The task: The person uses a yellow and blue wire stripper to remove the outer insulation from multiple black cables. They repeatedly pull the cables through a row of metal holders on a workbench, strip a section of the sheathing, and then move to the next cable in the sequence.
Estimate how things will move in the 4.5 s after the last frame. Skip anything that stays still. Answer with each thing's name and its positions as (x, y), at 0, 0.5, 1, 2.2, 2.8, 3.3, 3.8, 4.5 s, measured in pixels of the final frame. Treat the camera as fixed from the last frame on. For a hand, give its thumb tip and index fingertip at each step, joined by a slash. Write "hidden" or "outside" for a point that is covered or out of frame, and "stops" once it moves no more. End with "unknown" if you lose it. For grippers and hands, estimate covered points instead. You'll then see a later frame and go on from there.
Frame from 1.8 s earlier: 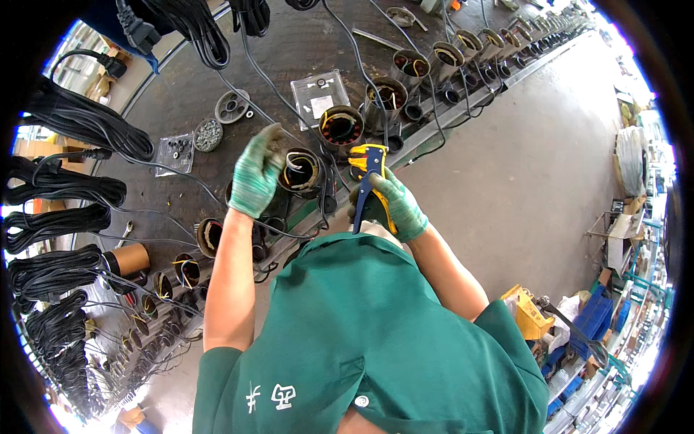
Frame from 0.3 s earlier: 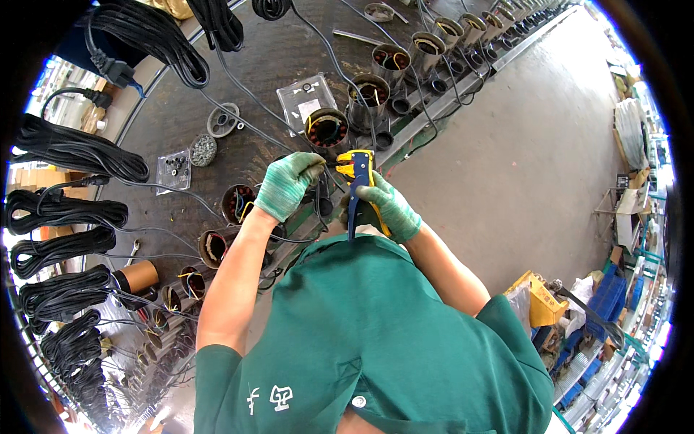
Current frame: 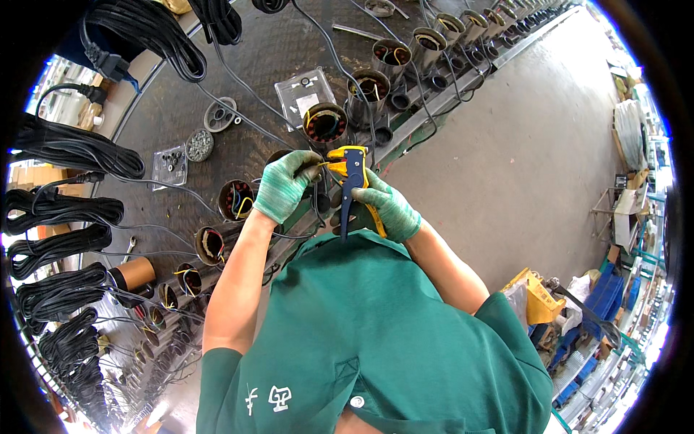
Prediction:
yellow and blue wire stripper: (354, 176) (351, 176) (374, 171) (379, 142) (364, 126) (367, 120) (397, 138) (398, 117)
thin motor lead wires: (317, 118) (317, 118) (317, 118) (322, 123) (337, 116) (337, 115) (322, 110) (327, 130)
left hand: (316, 171)/(319, 159) (319, 173)/(320, 159) (319, 172)/(319, 161) (320, 130)/(322, 121) (333, 122)/(334, 114) (333, 121)/(333, 114) (319, 114)/(324, 102) (334, 141)/(327, 134)
right hand: (355, 190)/(344, 166) (351, 184)/(341, 172) (380, 176)/(361, 164) (382, 157)/(368, 136) (364, 133)/(356, 124) (367, 127)/(359, 123) (397, 144)/(387, 136) (399, 119)/(387, 118)

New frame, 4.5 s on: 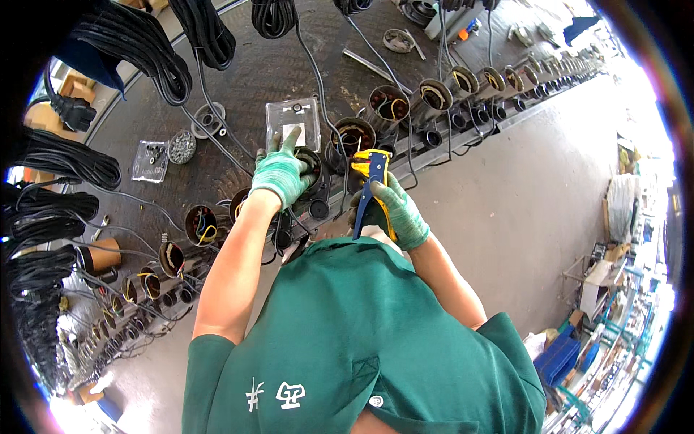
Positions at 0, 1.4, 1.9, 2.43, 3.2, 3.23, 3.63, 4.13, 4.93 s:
yellow and blue wire stripper: (375, 177) (370, 177) (352, 164) (358, 161) (353, 134) (357, 134) (370, 117) (372, 155) (355, 163)
thin motor lead wires: (305, 168) (321, 150) (324, 149) (326, 153) hidden hidden hidden hidden (324, 150)
left hand: (308, 182)/(305, 171) (322, 154)/(319, 145) (322, 160)/(323, 149) (321, 163)/(325, 151) (332, 167)/(335, 158) (336, 166)/(337, 158) (342, 155)/(337, 149) (336, 156)/(338, 146) (324, 159)/(322, 150)
right hand: (374, 182)/(366, 174) (368, 193)/(362, 168) (351, 176)/(342, 157) (356, 169)/(350, 158) (339, 151)/(345, 122) (345, 153)/(349, 122) (357, 142)/(364, 106) (369, 169)/(360, 152) (357, 170)/(348, 157)

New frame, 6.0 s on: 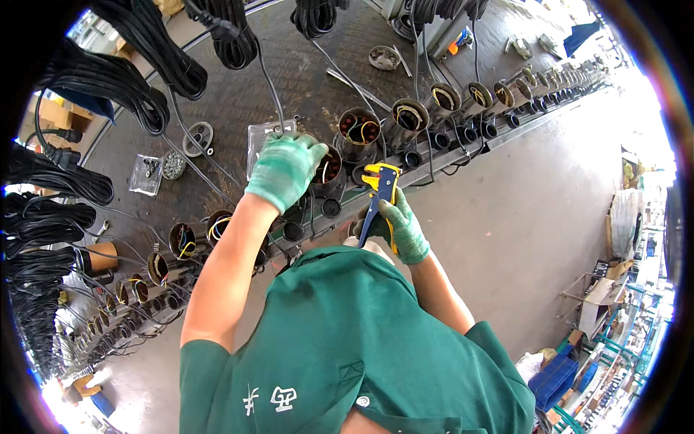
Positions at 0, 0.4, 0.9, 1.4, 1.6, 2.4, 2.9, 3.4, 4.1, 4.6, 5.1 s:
yellow and blue wire stripper: (384, 191) (395, 190) (387, 175) (358, 147) (348, 144) (352, 111) (372, 134) (376, 141) (327, 141) (334, 118) (370, 132)
thin motor lead wires: (322, 167) (320, 161) (311, 155) (320, 141) (323, 141) (303, 141) (312, 168) (312, 164) (296, 149) (301, 151) (311, 162)
left hand: (315, 162)/(319, 152) (319, 170)/(318, 162) (309, 152)/(312, 144) (314, 148)/(315, 141) (318, 151)/(318, 142) (302, 148)/(300, 141) (290, 177)/(290, 165) (299, 161)/(294, 157) (299, 155)/(297, 151) (295, 151)/(293, 147) (302, 169)/(294, 154)
right hand: (381, 202)/(376, 186) (395, 201)/(385, 187) (387, 189)/(378, 172) (359, 162)/(350, 143) (350, 159)/(341, 142) (354, 129)/(339, 113) (377, 150)/(364, 133) (381, 159)/(369, 140) (331, 155)/(314, 137) (339, 133)/(323, 118) (372, 148)/(357, 132)

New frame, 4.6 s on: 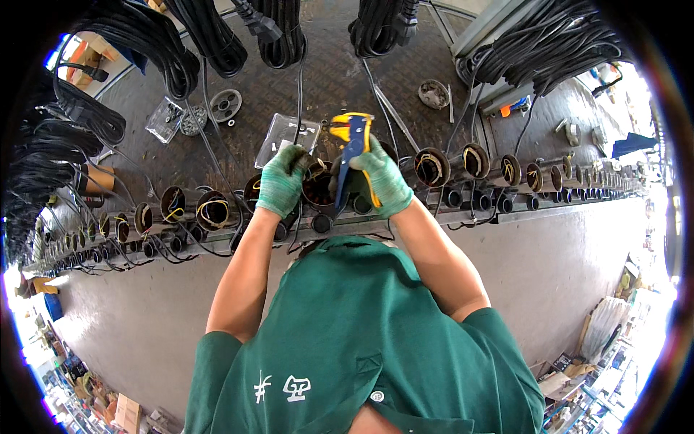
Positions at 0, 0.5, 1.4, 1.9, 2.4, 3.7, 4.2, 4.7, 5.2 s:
yellow and blue wire stripper: (355, 142) (385, 169) (387, 188) (394, 192) (377, 192) (366, 184) (348, 167) (347, 163) (354, 142)
thin motor lead wires: (312, 161) (317, 176) (328, 192) (316, 183) (317, 191) (318, 155) (315, 157) (314, 155) (314, 147)
left hand: (307, 159)/(306, 154) (306, 180)/(305, 162) (311, 191)/(313, 190) (301, 183)/(307, 178) (303, 190)/(310, 185) (310, 166)/(312, 157) (315, 164)/(313, 160) (314, 161)/(313, 160) (311, 157)/(312, 156)
right hand: (353, 160)/(345, 138) (380, 188)/(373, 164) (384, 206)/(379, 181) (389, 208)/(385, 184) (373, 208)/(369, 185) (362, 200)/(359, 172) (345, 180)/(338, 158) (344, 174)/(336, 155) (352, 156)/(345, 137)

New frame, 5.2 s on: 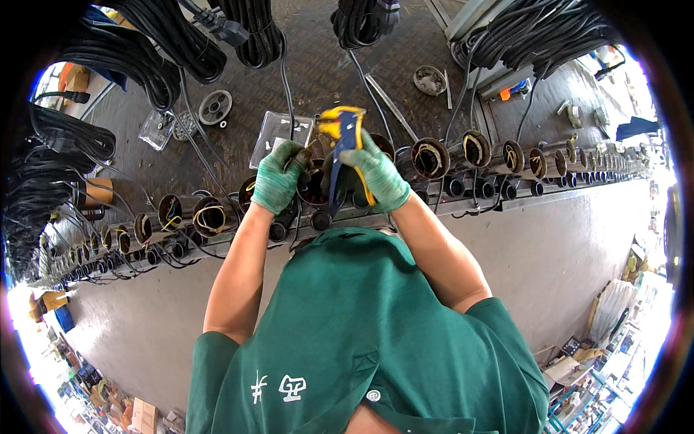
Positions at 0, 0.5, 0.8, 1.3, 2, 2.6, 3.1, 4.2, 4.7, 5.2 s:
yellow and blue wire stripper: (347, 137) (426, 150) (436, 171) (424, 170) (382, 154) (415, 143) (410, 165) (386, 164) (387, 163) (436, 154)
thin motor lead wires: (307, 144) (331, 183) hidden hidden hidden hidden hidden hidden hidden hidden
thin motor lead wires: hidden (374, 158) (369, 159) (366, 158) (354, 155) (364, 158) (370, 157) (357, 153) (357, 154) (370, 159)
left hand: (304, 155)/(306, 153) (334, 155)/(335, 139) (356, 157)/(354, 146) (352, 159)/(350, 151) (347, 161)/(347, 151) (353, 160)/(352, 150) (359, 157)/(360, 146) (351, 161)/(351, 149) (348, 160)/(350, 149) (360, 163)/(359, 150)
right hand: (346, 152)/(339, 132) (421, 165)/(416, 140) (435, 185)/(426, 162) (419, 187)/(414, 160) (384, 170)/(369, 153) (413, 154)/(402, 136) (409, 175)/(400, 154) (385, 177)/(372, 154) (383, 172)/(372, 160) (435, 165)/(424, 143)

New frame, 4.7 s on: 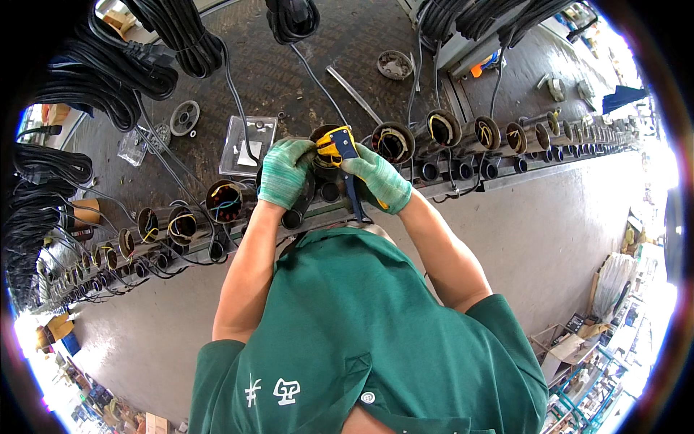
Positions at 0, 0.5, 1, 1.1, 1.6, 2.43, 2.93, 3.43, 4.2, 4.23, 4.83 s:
yellow and blue wire stripper: (347, 153) (397, 138) (387, 158) (377, 162) (355, 161) (378, 160) (357, 166) (362, 164) (423, 163) (426, 169) (425, 185)
thin motor lead wires: (317, 148) (330, 151) (325, 147) (323, 149) (324, 152) (325, 151) (323, 155) (327, 157) (334, 147) (338, 147) hidden
left hand: (310, 155)/(310, 144) (323, 157)/(320, 143) (325, 148)/(322, 140) (322, 153)/(319, 145) (319, 160)/(317, 148) (320, 159)/(318, 151) (320, 161)/(321, 152) (319, 161)/(322, 151) (335, 151)/(331, 123) (339, 149)/(338, 119) (370, 147)/(372, 148)
right hand: (343, 163)/(333, 152) (395, 149)/(384, 128) (383, 170)/(377, 148) (375, 176)/(368, 151) (353, 175)/(343, 152) (380, 175)/(364, 151) (359, 173)/(345, 162) (366, 168)/(348, 166) (409, 187)/(412, 157) (413, 190)/(418, 163) (417, 204)/(417, 175)

